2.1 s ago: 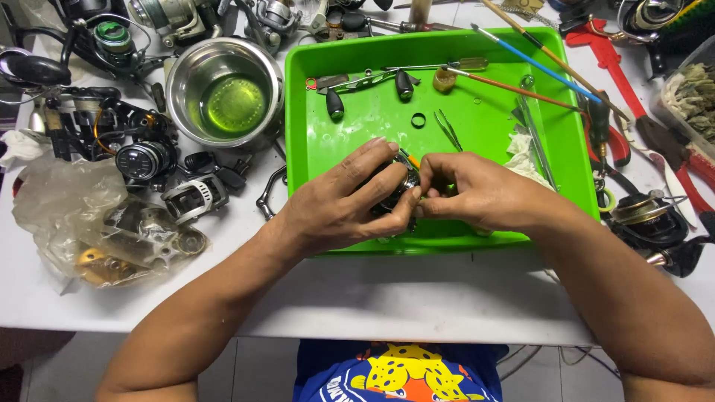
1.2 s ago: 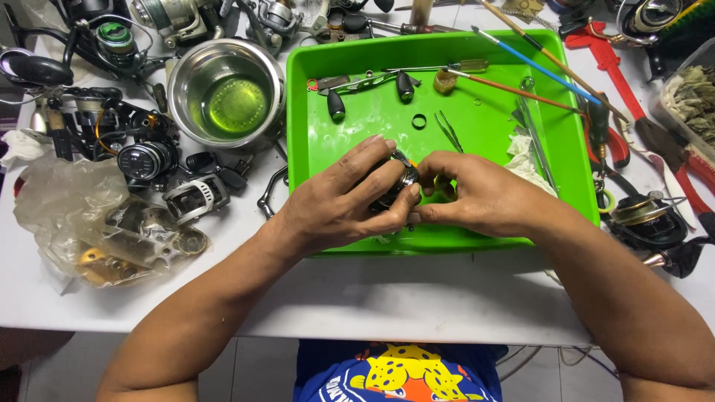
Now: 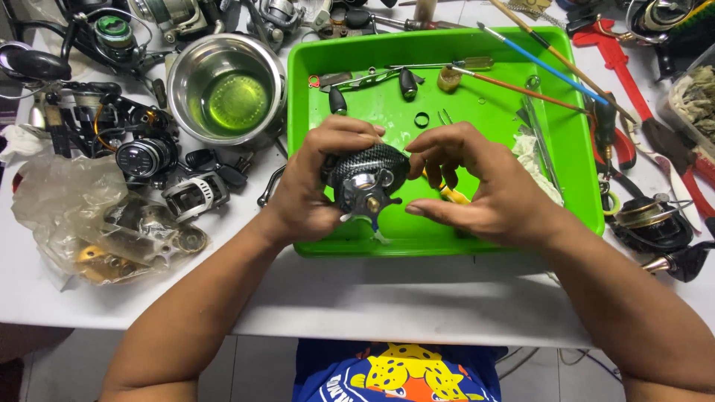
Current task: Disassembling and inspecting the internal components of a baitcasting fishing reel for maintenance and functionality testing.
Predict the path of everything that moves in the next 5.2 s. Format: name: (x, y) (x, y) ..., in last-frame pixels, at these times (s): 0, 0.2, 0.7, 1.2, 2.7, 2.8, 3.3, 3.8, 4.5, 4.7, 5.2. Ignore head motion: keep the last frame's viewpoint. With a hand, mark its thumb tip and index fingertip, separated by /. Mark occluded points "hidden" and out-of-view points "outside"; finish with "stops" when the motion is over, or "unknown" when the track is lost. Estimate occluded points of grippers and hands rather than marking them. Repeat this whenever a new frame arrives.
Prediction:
black baitcasting reel body: (366, 174) (374, 189) (375, 188) (375, 188) (375, 183) (374, 183) (373, 175) (383, 161) (367, 165) (361, 167) (374, 185)
silver star drag wheel: (369, 203) (373, 220) (369, 211) (368, 207) (367, 189) (366, 188) (351, 167) (342, 157) (316, 169) (309, 169) (368, 184)
left hand: (380, 205)/(367, 144) (387, 224)/(377, 164) (383, 219)/(378, 161) (383, 212)/(382, 159) (389, 217)/(382, 151) (387, 214)/(379, 150) (382, 210)/(375, 139) (375, 195)/(385, 113) (367, 204)/(370, 124) (365, 194)/(371, 131) (409, 227)/(395, 155)
right hand: (413, 214)/(411, 149) (410, 215)/(413, 162) (406, 219)/(410, 174) (404, 216)/(407, 173) (403, 211)/(406, 166) (403, 210)/(406, 167) (396, 211)/(408, 166) (392, 195)/(422, 178) (382, 211)/(392, 200) (383, 210)/(408, 176) (411, 189)/(421, 157)

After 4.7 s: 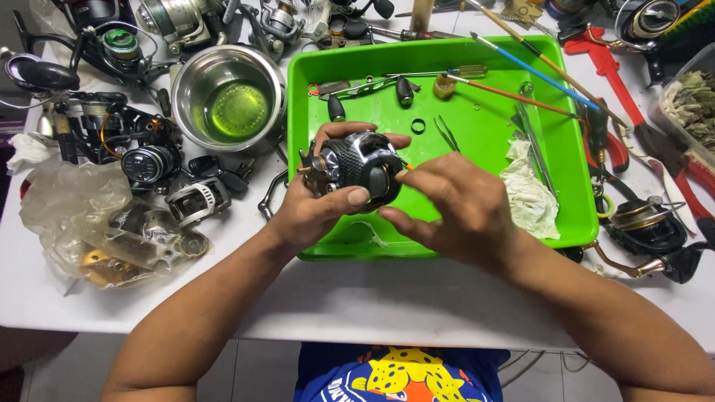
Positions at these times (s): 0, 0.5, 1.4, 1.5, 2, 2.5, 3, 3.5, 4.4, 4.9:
black baitcasting reel body: (360, 169) (373, 188) (371, 193) (372, 193) (368, 185) (357, 173) (355, 170) (355, 169) (350, 165) (337, 152)
silver star drag wheel: (309, 171) (366, 187) (391, 196) (394, 196) (402, 185) (387, 174) (387, 172) (390, 172) (389, 179) (388, 234)
left hand: (363, 195)/(369, 134) (407, 228)/(393, 158) (386, 216)/(383, 162) (388, 215)/(382, 162) (388, 213)/(373, 150) (380, 193)/(360, 137) (375, 185)/(357, 134) (372, 186)/(355, 132) (359, 183)/(352, 130) (376, 180)/(331, 106)
right hand: (382, 212)/(405, 178) (408, 190)/(418, 159) (393, 210)/(394, 188) (397, 208)/(396, 186) (405, 182)/(405, 201) (410, 187)/(450, 201) (419, 185)/(401, 145) (420, 173)/(414, 141) (429, 156)/(428, 147) (406, 212)/(407, 191)

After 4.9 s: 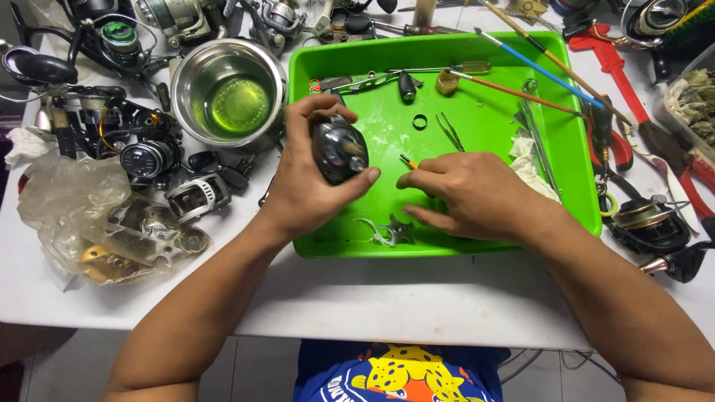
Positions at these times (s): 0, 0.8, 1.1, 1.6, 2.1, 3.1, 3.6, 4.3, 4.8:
black baitcasting reel body: (338, 148) (384, 158) (399, 187) (397, 200) (398, 187) (404, 194) (393, 176) (392, 185) (379, 162)
black reel side cover: hidden (424, 151) (408, 179) (409, 206) (407, 195) (406, 200) (405, 175) (422, 180) (449, 131)
left hand: (378, 176)/(333, 102) (372, 186)/(382, 120) (396, 226)/(401, 163) (384, 208)/(406, 175) (368, 188)/(392, 160) (373, 196)/(394, 164) (397, 201)/(388, 148) (399, 213)/(399, 160) (378, 185)/(374, 133)
right hand: (408, 210)/(408, 188) (417, 180)/(405, 147) (408, 212)/(411, 155) (416, 228)/(424, 179) (406, 216)/(433, 161) (403, 236)/(434, 161) (403, 211)/(403, 141) (417, 203)/(407, 154) (446, 150)/(444, 112)

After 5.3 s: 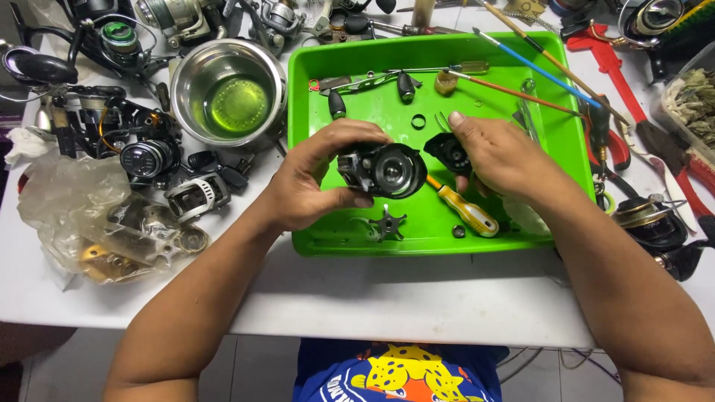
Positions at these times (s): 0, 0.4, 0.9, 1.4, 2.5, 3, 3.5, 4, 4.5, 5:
black baitcasting reel body: (382, 170) (383, 176) (377, 188) (377, 188) (344, 171) (372, 167) (383, 165) (394, 146) (370, 149) (362, 147)
black reel side cover: (448, 152) (426, 158) stops
reel spool with gray line: (393, 171) (395, 177) (385, 185) (385, 188) (395, 137) (380, 86) stops
left hand: (374, 204)/(380, 136) (369, 207)/(381, 143) (384, 211)/(395, 162) (379, 204)/(387, 163) (332, 152)/(363, 155) (350, 181)/(369, 128) (371, 200)/(378, 125) (371, 182)/(380, 125) (338, 159)/(366, 112) (330, 158)/(351, 97)
right hand: (455, 117)/(456, 166) (454, 134)/(467, 141) (407, 201)/(408, 184) (406, 200)/(410, 191) (398, 139)/(401, 131) (389, 214)/(391, 134) (409, 174)/(412, 137) (420, 153)/(426, 134) (407, 213)/(418, 161) (451, 203)/(474, 203)

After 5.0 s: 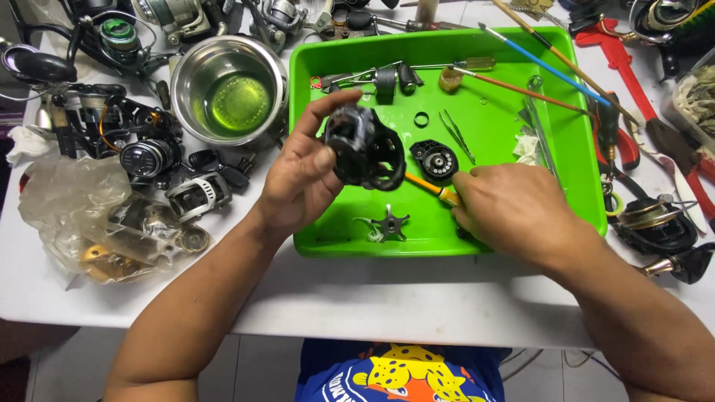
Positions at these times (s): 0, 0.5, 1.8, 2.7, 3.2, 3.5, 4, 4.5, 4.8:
black baitcasting reel body: (364, 147) (330, 138) (357, 150) (361, 147) (355, 144) (362, 145) (366, 147) stops
yellow and white screwdriver: (457, 201) (461, 159) (438, 192) (436, 194) (428, 180) (441, 183) (443, 181) (440, 183) (447, 178)
left hand: (331, 158)/(353, 95) (297, 115)/(348, 82) (328, 129)/(361, 90) (338, 144)/(360, 98) (336, 136)/(356, 96) (336, 133)/(359, 95) (339, 129)/(367, 101) (336, 127)/(369, 102) (339, 128)/(370, 106)
right hand: (454, 202)/(478, 203) (465, 182)/(470, 150) (444, 211)/(431, 186) (434, 212)/(418, 182) (424, 181)/(400, 173) (455, 202)/(445, 153) (451, 209)/(483, 156) (453, 233)/(485, 156) (454, 226)/(495, 138)

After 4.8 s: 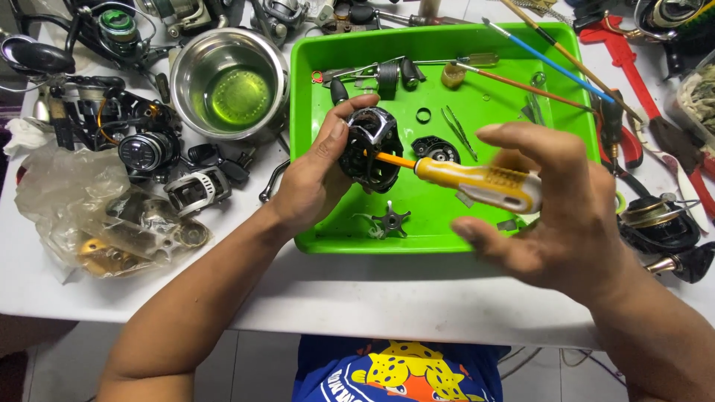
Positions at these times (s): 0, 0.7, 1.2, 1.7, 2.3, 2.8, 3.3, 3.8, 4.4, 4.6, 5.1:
right hand: (457, 224)/(500, 135) (481, 170)/(512, 118) (503, 194)/(495, 116) (476, 210)/(510, 110) (467, 205)/(492, 128) (468, 202)/(476, 168) (466, 196)/(481, 174) (476, 196)/(486, 173) (471, 192)/(483, 173) (491, 218)/(488, 155) (489, 195)/(520, 127)

